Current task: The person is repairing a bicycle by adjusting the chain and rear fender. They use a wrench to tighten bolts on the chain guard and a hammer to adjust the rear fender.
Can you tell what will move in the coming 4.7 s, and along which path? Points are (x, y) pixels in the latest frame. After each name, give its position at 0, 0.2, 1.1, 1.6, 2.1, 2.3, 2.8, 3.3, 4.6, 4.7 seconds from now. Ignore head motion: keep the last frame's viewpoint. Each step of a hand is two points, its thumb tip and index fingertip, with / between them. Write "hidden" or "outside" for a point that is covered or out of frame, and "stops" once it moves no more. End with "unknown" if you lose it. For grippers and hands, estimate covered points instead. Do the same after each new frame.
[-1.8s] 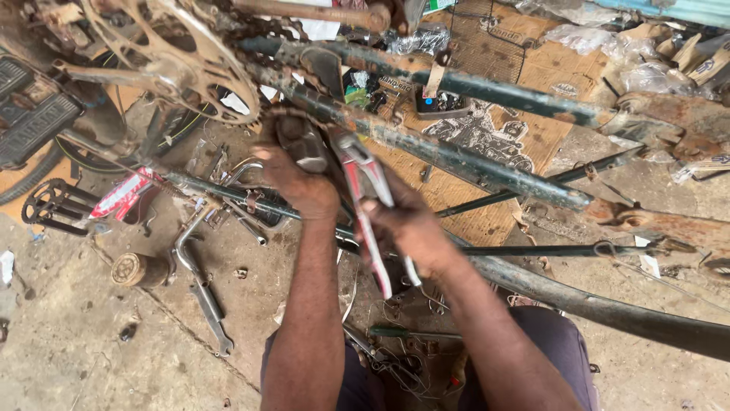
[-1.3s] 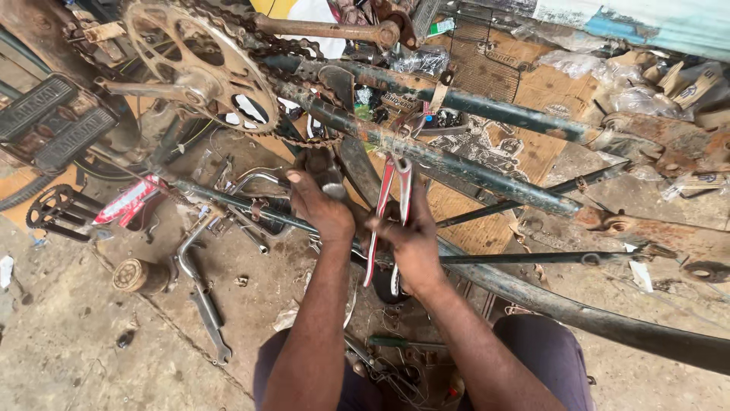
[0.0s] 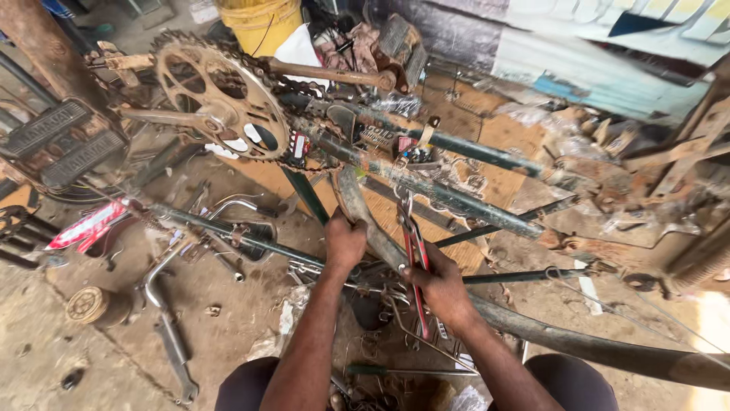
red-handled pliers wrench: (415, 258) (431, 271) (476, 298) (500, 349) (521, 393) stops
curved metal rear fender: (508, 322) (503, 333) (559, 351) (483, 314) (479, 310) (476, 307) (474, 302) stops
U-shaped wire fender stay: (633, 320) (633, 320) (633, 320) (633, 320) (633, 320) (633, 320) (619, 296) (627, 301) (579, 299) (569, 299)
rusty kickstand with spring: (698, 253) (698, 253) (698, 253) (698, 253) (698, 253) (698, 253) (698, 253) (698, 253) (534, 142) (473, 158)
left hand: (360, 221)/(356, 213) (354, 221)/(348, 206) (394, 276)/(386, 273) (443, 296)/(431, 287) (614, 381)/(592, 341) (638, 376)/(598, 326) (632, 309)/(604, 264) (625, 299)/(614, 260) (529, 147)/(538, 110) (482, 166)/(469, 141)
right hand: (408, 276)/(410, 245) (420, 280)/(422, 255) (472, 328)/(474, 298) (464, 389)/(446, 369) (577, 408)/(581, 377) outside/(729, 408) (662, 367)/(658, 327) outside (627, 338)/(629, 335) (630, 338)/(628, 335)

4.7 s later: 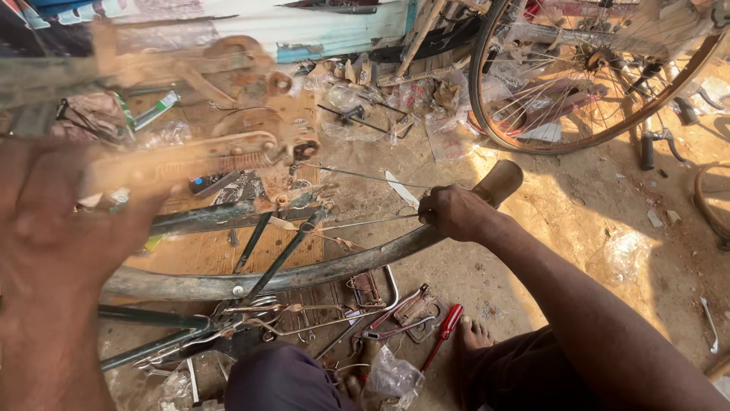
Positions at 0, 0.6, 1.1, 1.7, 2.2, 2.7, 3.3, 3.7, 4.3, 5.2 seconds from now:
curved metal rear fender: (319, 273) (324, 278) (348, 266) (345, 268) (345, 268) (343, 270) (340, 269) (342, 262) (340, 272) (323, 285)
U-shaped wire fender stay: (371, 220) (380, 228) (390, 209) (389, 228) (389, 231) (381, 233) (380, 229) (375, 222) (371, 233) (362, 243)
rusty kickstand with spring: (182, 162) (219, 175) stops
left hand: (162, 177)/(111, 163) (450, 272)/(425, 239) (455, 207)/(420, 172) (459, 226)/(430, 187) (460, 229)/(427, 186) (446, 225)/(417, 187) (434, 216)/(405, 184) (428, 210)/(402, 174) (462, 262)/(441, 248) (416, 266)/(410, 205)
right hand: (426, 214)/(425, 212) (496, 162)/(507, 144) (490, 203)/(480, 202) (499, 204)/(485, 204) (495, 208)/(485, 202) (492, 206)/(481, 208) (484, 204)/(473, 208) (467, 212)/(458, 206) (476, 197)/(460, 209) (464, 206)/(466, 224)

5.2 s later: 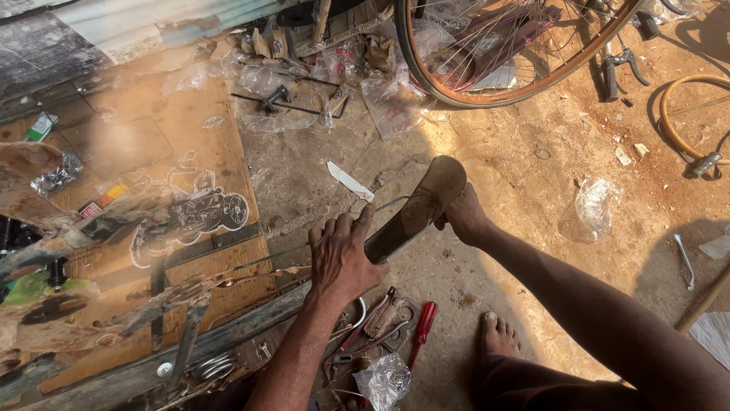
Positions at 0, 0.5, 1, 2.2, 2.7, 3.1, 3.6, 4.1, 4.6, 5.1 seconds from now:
curved metal rear fender: (279, 311) (287, 306) (286, 300) (242, 322) (281, 291) (283, 298) (318, 275) (303, 289) (274, 299) (274, 305)
U-shaped wire fender stay: (319, 253) (326, 264) (360, 264) (324, 238) (390, 277) (377, 274) (343, 237) (345, 284) (312, 258) (330, 241)
left hand: (383, 272)/(367, 203) (402, 269)/(375, 212) (409, 265)/(376, 215) (373, 248)/(370, 190) (414, 267)/(382, 225) (402, 271)/(375, 218) (388, 240)/(371, 233) (370, 243)/(374, 254) (364, 255)/(364, 206) (374, 233)/(367, 202)
right hand: (429, 193)/(434, 211) (433, 199)/(438, 213) (426, 198)/(425, 198) (431, 195)/(436, 210) (438, 210)/(431, 194) (429, 201)/(428, 193) (437, 183)/(433, 195) (435, 212)/(431, 208) (440, 181)/(429, 189) (443, 181)/(429, 187)

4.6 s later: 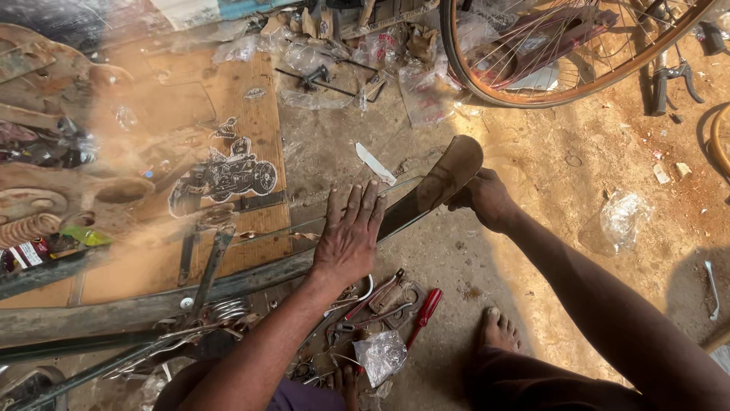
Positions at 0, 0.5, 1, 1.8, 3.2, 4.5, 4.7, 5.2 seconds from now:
curved metal rear fender: (285, 271) (285, 276) (261, 284) (363, 237) (301, 263) (224, 292) (170, 301) (303, 262)
U-shaped wire fender stay: (325, 234) (344, 219) (343, 198) (366, 109) (387, 249) (400, 126) (443, 99) (386, 234)
left hand: (375, 236)/(380, 188) (387, 216)/(383, 185) (375, 207)/(388, 171) (414, 178)/(417, 156) (398, 244)/(393, 206) (423, 191)/(420, 176) (457, 179)/(453, 153) (391, 247)/(387, 212)
right hand: (457, 172)/(445, 180) (461, 172)/(445, 177) (470, 168)/(452, 178) (463, 175)/(448, 181) (455, 203)/(455, 193) (457, 191)/(448, 186) (459, 181)/(449, 185) (454, 196)/(449, 192)

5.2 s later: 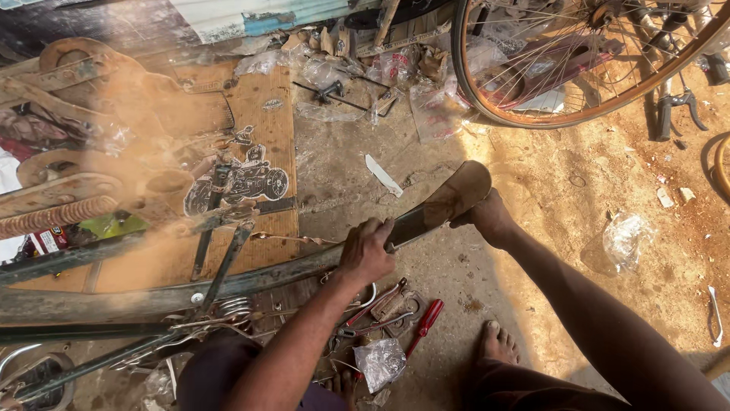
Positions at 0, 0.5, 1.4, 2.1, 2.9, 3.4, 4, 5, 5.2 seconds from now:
U-shaped wire fender stay: (388, 242) (394, 250) (398, 255) (406, 234) (341, 232) (342, 244) (367, 243) (367, 219) (391, 249)
small round reflector cap: hidden hidden hidden hidden hidden hidden hidden (475, 242) (431, 264)
left hand: (392, 254)/(389, 221) (393, 264)/(394, 220) (411, 267)/(404, 257) (407, 255)/(412, 221) (408, 259)/(416, 219) (395, 250)/(405, 205) (394, 254)/(401, 212) (375, 255)/(371, 212) (392, 280)/(374, 228)
right hand: (454, 208)/(450, 205) (453, 222)/(437, 212) (456, 219)/(447, 208) (466, 212)/(466, 221) (459, 208)/(462, 218) (465, 222)/(467, 225) (471, 224)/(469, 228) (473, 222)/(466, 229) (471, 241)/(471, 234)

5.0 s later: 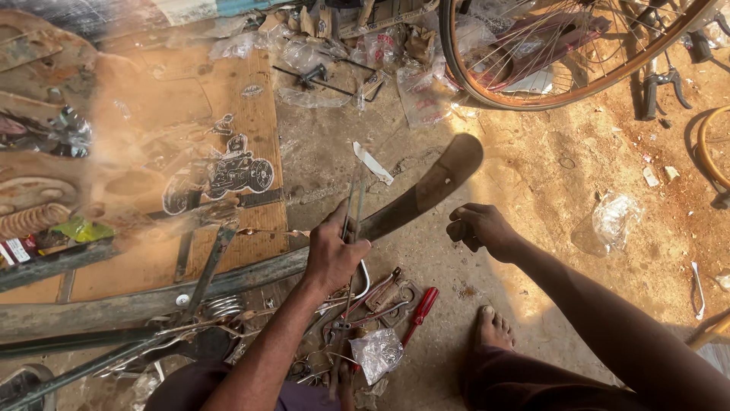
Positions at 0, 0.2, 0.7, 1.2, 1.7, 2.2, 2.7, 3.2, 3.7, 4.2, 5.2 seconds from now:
hammer with wooden handle: hidden hidden hidden hidden hidden outside outside outside outside (341, 323) (487, 355)
U-shaped wire fender stay: (354, 211) (379, 242) (403, 262) (409, 269) (402, 301) (417, 279) (370, 332) (307, 332) (421, 292) (472, 254) (456, 273)
small round reflector cap: (457, 231) (415, 254) (415, 254) (415, 254) (415, 254) (415, 254) (415, 254) (415, 254) (415, 254) (415, 254) hidden
left hand: (364, 249)/(357, 204) (382, 274)/(361, 220) (403, 286)/(381, 226) (411, 292)/(408, 230) (407, 309)/(437, 280) (407, 254)/(400, 219) (265, 303)/(252, 257) outside outside (311, 335)/(340, 326) (453, 302)/(448, 251)
right hand: (460, 211)/(453, 219) (458, 230)/(458, 223) (460, 240)/(450, 219) (460, 239)/(456, 214) (446, 226)/(444, 204) (452, 230)/(449, 211) (365, 291)/(359, 277) (341, 277)/(340, 274) (469, 235)/(457, 227) (567, 201)/(555, 203) (502, 333)/(490, 331)

